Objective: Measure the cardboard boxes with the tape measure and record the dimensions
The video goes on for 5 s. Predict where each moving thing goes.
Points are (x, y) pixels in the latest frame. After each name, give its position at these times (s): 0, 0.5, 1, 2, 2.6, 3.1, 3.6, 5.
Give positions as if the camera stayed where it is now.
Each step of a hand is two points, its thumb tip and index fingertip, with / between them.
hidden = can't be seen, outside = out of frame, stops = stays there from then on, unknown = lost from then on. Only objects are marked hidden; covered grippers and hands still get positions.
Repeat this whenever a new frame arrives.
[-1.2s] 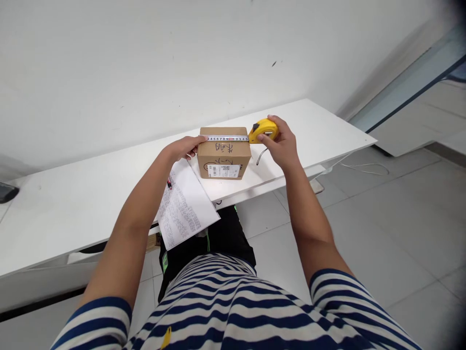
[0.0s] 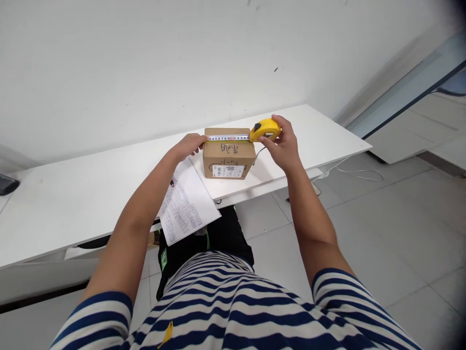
yellow tape measure: (266, 129) (195, 162) (153, 160) (161, 159) (163, 158) (164, 157) stops
red pen: hidden hidden (170, 178) (186, 167) (187, 167) (190, 165) stops
left hand: (209, 138)/(203, 146) (178, 148)/(188, 164) (141, 151)/(150, 154) (158, 153)/(153, 154) (161, 154)/(155, 155) (164, 154)/(155, 150) (168, 156)/(158, 151) (170, 156)/(159, 153)
right hand: (260, 139)/(269, 114) (192, 170)/(186, 149) (161, 170)/(168, 161) (169, 166)/(176, 178) (169, 169)/(183, 175) (173, 168)/(184, 174) stops

